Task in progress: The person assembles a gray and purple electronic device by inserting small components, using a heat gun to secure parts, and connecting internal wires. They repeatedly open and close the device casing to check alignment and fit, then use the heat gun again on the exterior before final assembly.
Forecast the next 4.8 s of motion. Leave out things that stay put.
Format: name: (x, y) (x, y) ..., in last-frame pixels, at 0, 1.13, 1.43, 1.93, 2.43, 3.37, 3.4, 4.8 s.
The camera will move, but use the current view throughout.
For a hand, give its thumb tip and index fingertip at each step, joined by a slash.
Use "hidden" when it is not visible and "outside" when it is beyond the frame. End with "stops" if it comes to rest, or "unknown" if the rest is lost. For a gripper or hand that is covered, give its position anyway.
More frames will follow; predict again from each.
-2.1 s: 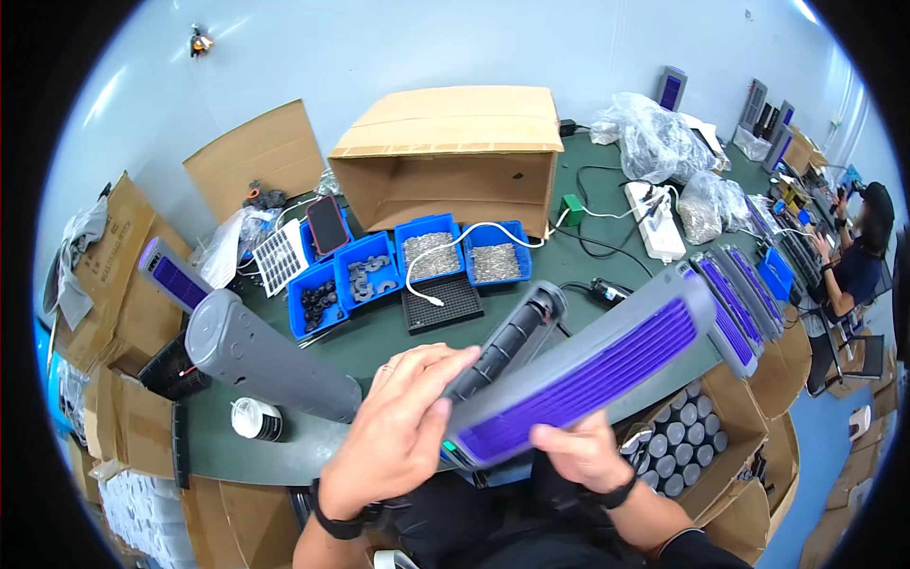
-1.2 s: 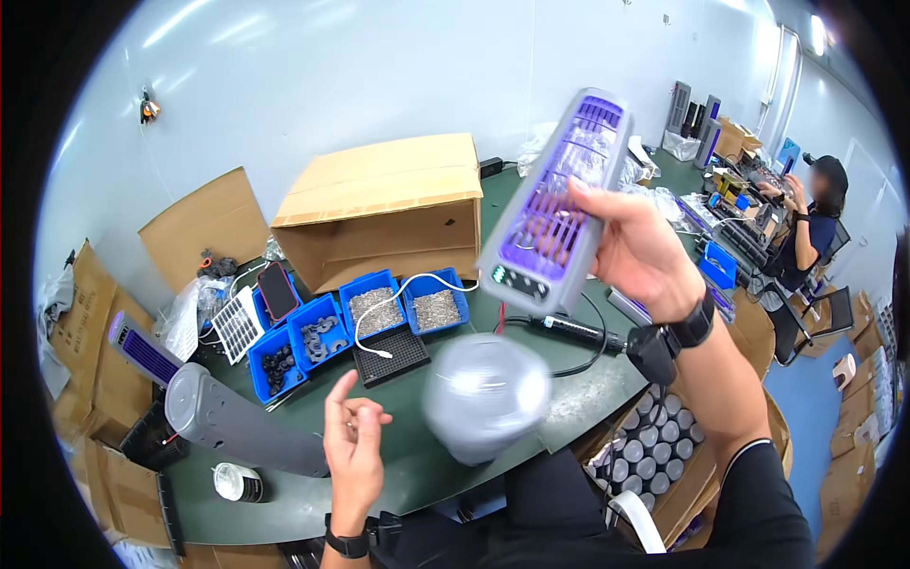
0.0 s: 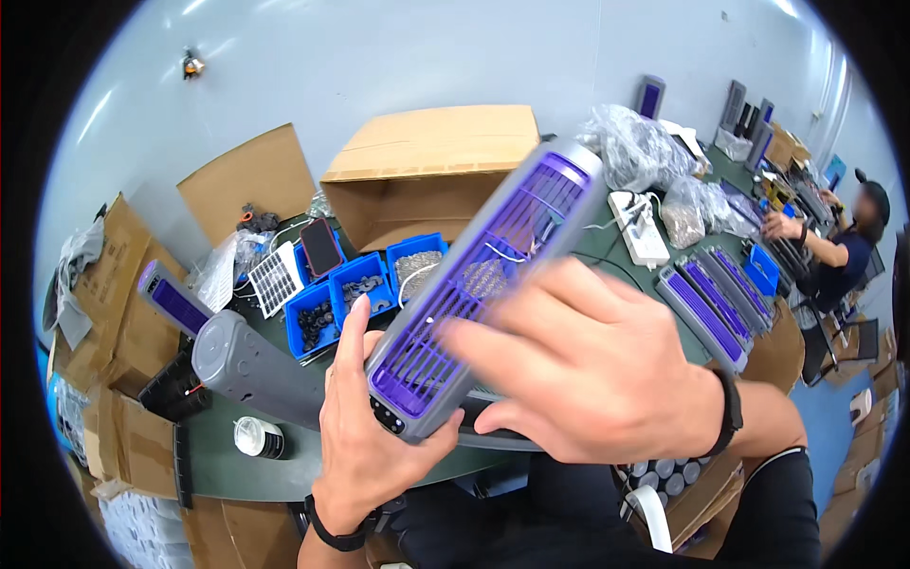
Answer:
gray cover with purple grille: (483, 282) (493, 358) (472, 371) (468, 386) (464, 404) hidden hidden hidden
gray vented device housing: (491, 427) (479, 405) (442, 411) (420, 417) (459, 436) (509, 443) (509, 444) (480, 398)
left hand: (445, 417)/(353, 305) (440, 458)/(327, 325) (458, 446)/(343, 314) (470, 423)/(419, 352) (402, 405)/(386, 371) (365, 420)/(363, 378) (367, 425)/(364, 387) (434, 284)/(432, 283)
right hand: (488, 404)/(462, 336) (501, 426)/(451, 340) (491, 447)/(445, 340) (479, 472)/(439, 335) (525, 465)/(504, 369) (580, 495)/(589, 410) (581, 497)/(588, 413) (553, 395)/(565, 341)

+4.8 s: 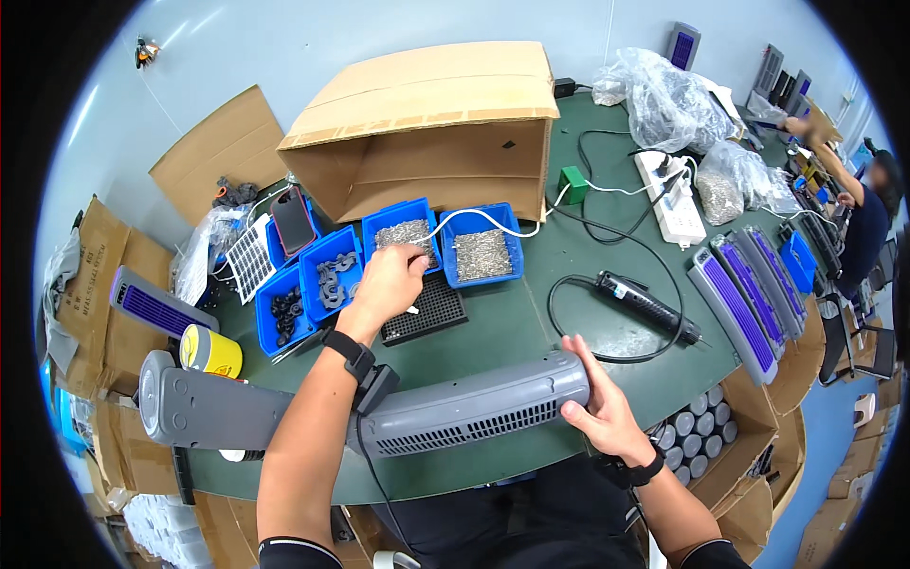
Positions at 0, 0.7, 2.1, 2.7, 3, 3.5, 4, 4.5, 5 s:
left hand: (423, 259)/(422, 256) (408, 251)/(407, 248) (464, 430)/(463, 414) (484, 441)/(478, 425) (489, 456)/(485, 432) (481, 472)/(482, 451) (477, 471)/(477, 455) (453, 468)/(453, 455) (466, 466)/(474, 463)
right hand: (559, 409)/(578, 337) (552, 416)/(574, 341) (486, 461)/(479, 451) (494, 458)/(499, 451) (559, 431)/(565, 426) (567, 414)/(571, 410) (503, 483)/(496, 475) (476, 465)/(479, 457) (477, 471)/(478, 464)

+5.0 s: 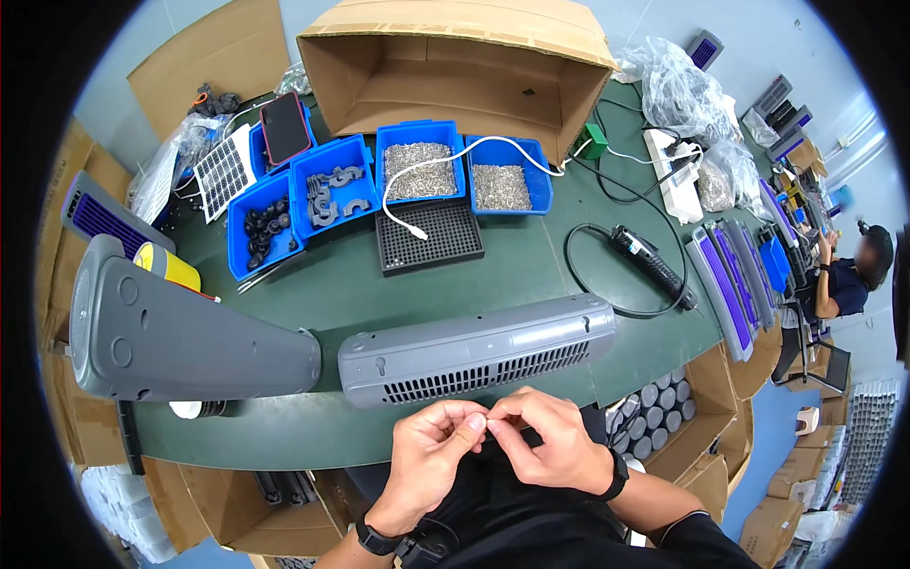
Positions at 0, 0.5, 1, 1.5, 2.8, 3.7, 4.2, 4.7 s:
gray vented device housing: (481, 351) (481, 351) (481, 351) (481, 351) (497, 378) (497, 371) (522, 346) (512, 346)
left hand: (479, 417)/(486, 413) (461, 418)/(460, 420) (460, 434)/(461, 437) (399, 442)/(404, 440) (381, 388)/(369, 351) (385, 422)/(377, 350) (394, 399)/(404, 336) (469, 393)/(482, 299)
right hand: (492, 422)/(497, 413) (501, 388)/(506, 385) (473, 443)/(465, 435) (423, 433)/(412, 423) (550, 455)/(570, 419) (573, 374)/(609, 323) (575, 427)/(590, 367) (537, 337)/(564, 285)

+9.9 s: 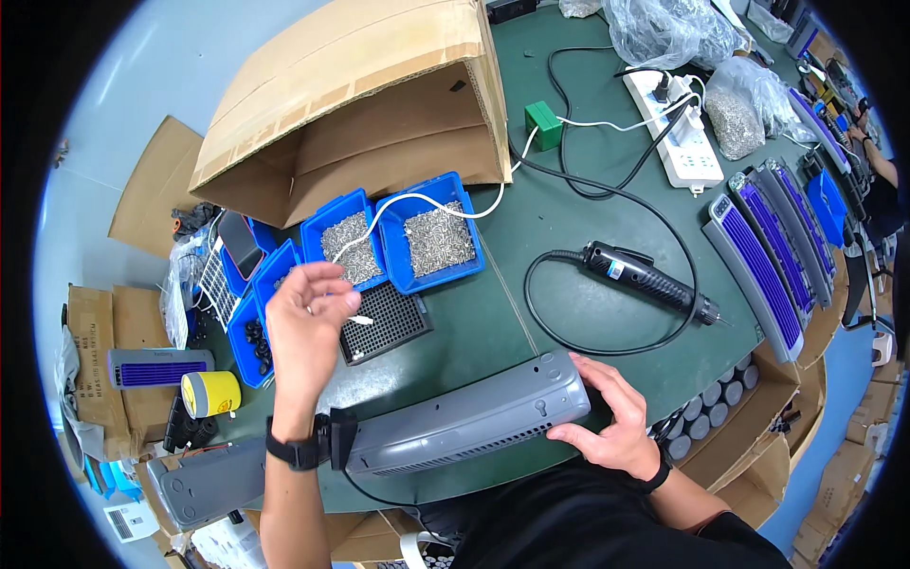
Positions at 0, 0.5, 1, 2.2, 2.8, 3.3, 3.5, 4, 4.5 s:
gray vented device housing: (466, 420) (470, 418) (496, 415) (478, 412) (493, 351) (486, 356) (489, 353) (486, 354) (502, 340)
black corded electric screwdriver: (650, 282) (650, 282) (650, 282) (643, 277) (704, 399) (600, 305) (619, 395) (627, 334) (701, 380)
left hand: (358, 300)/(346, 276) (434, 311)/(428, 290) (533, 364)/(519, 337) (462, 468)/(434, 389) (497, 398)/(448, 329) (496, 398)/(448, 328) (499, 399)/(452, 329) (498, 400)/(452, 330) (515, 387)/(471, 317)
right hand: (546, 435)/(577, 364) (546, 435)/(575, 364) (544, 434)/(572, 363) (662, 313)/(665, 293) (648, 388)/(661, 322) (516, 314)/(553, 283) (524, 365)/(555, 332) (530, 339)/(567, 324) (594, 369)/(622, 321)

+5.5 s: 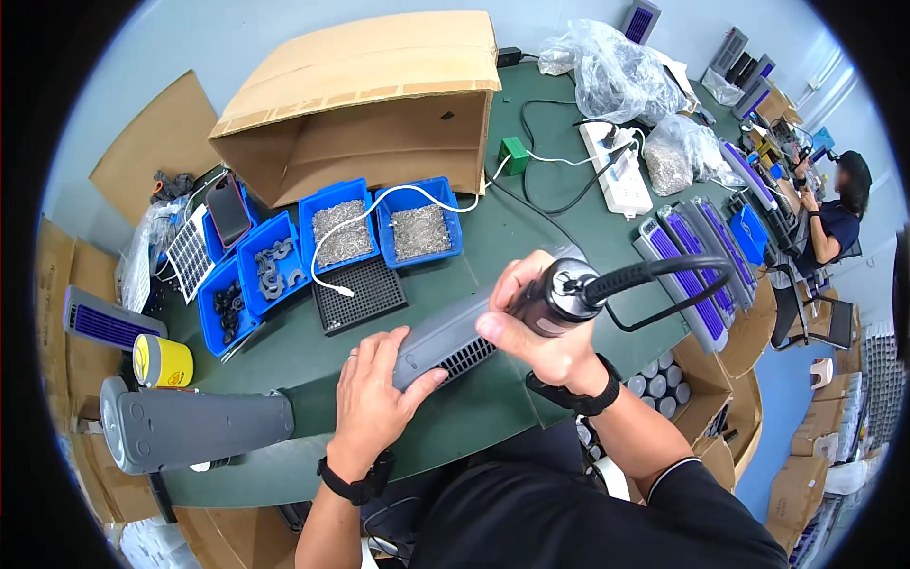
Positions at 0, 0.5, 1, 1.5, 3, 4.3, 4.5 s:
gray vented device housing: (469, 330) (484, 329) (508, 313) (505, 306) (478, 344) (419, 404) (422, 402)
black corded electric screwdriver: (552, 302) (561, 301) (505, 395) (461, 384) (373, 317) (391, 348) (407, 343)
left hand: (439, 377)/(401, 332) (445, 392)/(408, 330) (445, 397)/(422, 329) (443, 391)/(425, 329) (442, 422)/(379, 349) (395, 476)/(340, 389) (425, 458)/(373, 384)
right hand: (473, 321)/(501, 300) (487, 327)/(510, 299) (426, 417)/(448, 379) (385, 409)/(405, 369) (326, 364)/(338, 330) (350, 389)/(376, 320) (363, 376)/(389, 319)

